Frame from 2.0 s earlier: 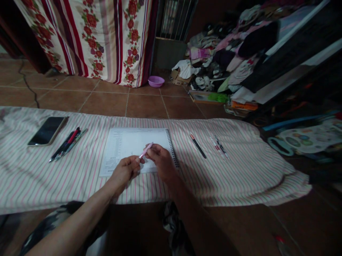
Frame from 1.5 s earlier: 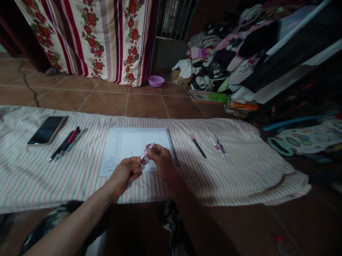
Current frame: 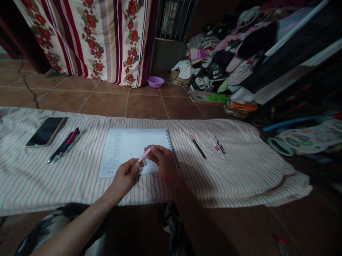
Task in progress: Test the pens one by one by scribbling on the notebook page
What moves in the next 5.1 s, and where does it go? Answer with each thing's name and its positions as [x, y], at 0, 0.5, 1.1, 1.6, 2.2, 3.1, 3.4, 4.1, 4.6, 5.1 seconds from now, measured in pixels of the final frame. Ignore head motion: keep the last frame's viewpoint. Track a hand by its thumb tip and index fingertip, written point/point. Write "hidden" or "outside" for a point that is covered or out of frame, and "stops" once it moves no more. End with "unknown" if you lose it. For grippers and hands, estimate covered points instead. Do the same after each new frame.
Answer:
pink pen barrel: [139, 161] [137, 172] [140, 161] [140, 161] [140, 160] [140, 161] [140, 161] [140, 162] stops
pink pen grip section: [146, 153] [149, 154] [146, 153] [147, 154] [146, 151] [147, 152] [148, 152] [147, 153] [147, 155] [156, 150]
right hand: [151, 146]/[148, 148] [154, 145]/[150, 147] [151, 146]/[149, 148] [152, 146]/[149, 147] [154, 145]/[149, 144] [153, 146]/[150, 145] [152, 147]/[150, 144] [151, 147]/[151, 149] [151, 146]/[150, 148] [160, 143]/[158, 143]

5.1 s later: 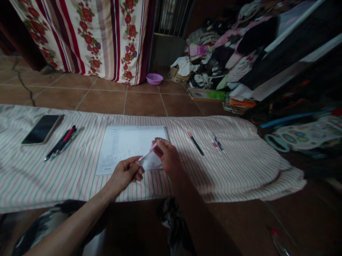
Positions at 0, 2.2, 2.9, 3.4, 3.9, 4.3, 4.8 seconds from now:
pink pen grip section: [153, 146] [178, 144] [175, 145] [176, 147] [177, 150] stops
right hand: [157, 140]/[156, 140] [176, 144]/[175, 140] [174, 146]/[172, 139] [160, 145]/[157, 147] [153, 147]/[151, 149] [150, 149]/[149, 152] [157, 145]/[157, 149]

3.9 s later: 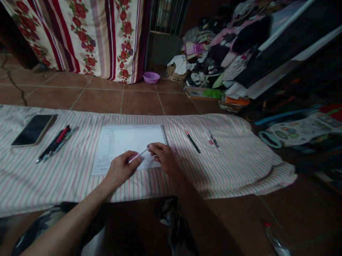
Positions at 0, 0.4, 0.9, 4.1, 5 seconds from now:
pink pen barrel: [132, 160] [136, 157] [133, 158] [126, 152] [127, 150]
white ink refill: [142, 152] [142, 152] [139, 154] [132, 147] [151, 141]
left hand: [140, 159]/[139, 159] [137, 157]/[139, 156] [134, 159]/[134, 160] [127, 153]/[129, 151] [127, 152]/[128, 148]
right hand: [150, 146]/[148, 148] [147, 147]/[146, 151] [155, 144]/[154, 148] [131, 145]/[130, 148] [157, 133]/[154, 135]

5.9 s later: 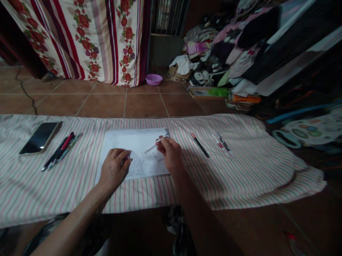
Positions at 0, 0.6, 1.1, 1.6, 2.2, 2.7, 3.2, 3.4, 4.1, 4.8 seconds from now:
pink pen barrel: [128, 156] [123, 157] [120, 152] [124, 148] [132, 153] [132, 150] [133, 155] [132, 155] [131, 157] [131, 157]
left hand: [130, 158]/[130, 153] [121, 157]/[123, 154] [120, 153]/[121, 151] [121, 152]/[125, 147] [130, 156]/[133, 152] [136, 156]/[134, 148] [137, 153]/[138, 152] stops
right hand: [162, 137]/[160, 139] [160, 138]/[160, 138] [158, 138]/[157, 138] [160, 137]/[160, 137] [161, 137]/[160, 137] [160, 137]/[159, 137] [155, 139]/[154, 139] [151, 142]/[150, 142] stops

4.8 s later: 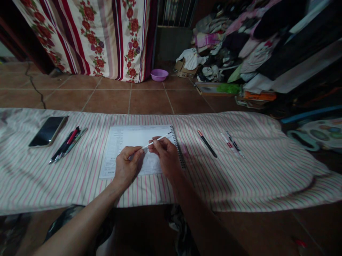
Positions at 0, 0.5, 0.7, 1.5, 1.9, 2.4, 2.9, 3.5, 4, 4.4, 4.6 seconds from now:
left hand: [142, 150]/[142, 150] [142, 150]/[143, 149] [143, 150]/[143, 150] [142, 151]/[143, 151] [142, 151]/[143, 151] [142, 152]/[143, 151] [143, 151]/[143, 150] [136, 148]/[136, 144] [135, 151]/[136, 148] [136, 150]/[138, 148] [137, 151]/[139, 148]

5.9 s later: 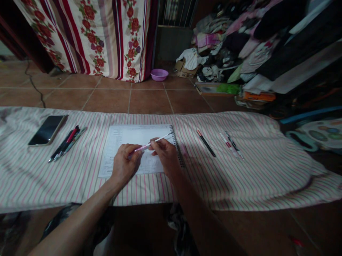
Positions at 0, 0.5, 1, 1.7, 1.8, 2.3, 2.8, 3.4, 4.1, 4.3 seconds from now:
pink pen barrel: [138, 149] [140, 150] [139, 151] [140, 154] [140, 154] [133, 152] [135, 151] [133, 159] [134, 156] [135, 156]
white ink refill: [158, 140] [158, 138] [157, 141] [152, 144] [152, 144] [143, 139] [143, 139] [141, 138] [139, 142] [140, 143]
small pen spring: hidden hidden hidden hidden hidden [158, 154] [159, 150] [159, 146] [158, 140] [157, 141]
left hand: [139, 151]/[142, 149] [143, 151]/[144, 149] [144, 151]/[144, 149] [147, 154]/[147, 150] [146, 153]/[147, 150] [141, 148]/[141, 147] stops
right hand: [151, 141]/[151, 143] [147, 143]/[145, 142] [155, 138]/[150, 139] [149, 143]/[144, 145] [147, 144]/[143, 147] [164, 144]/[163, 143] [157, 153]/[158, 151] [157, 148]/[157, 149] [159, 141]/[159, 140] [159, 141]/[158, 140]

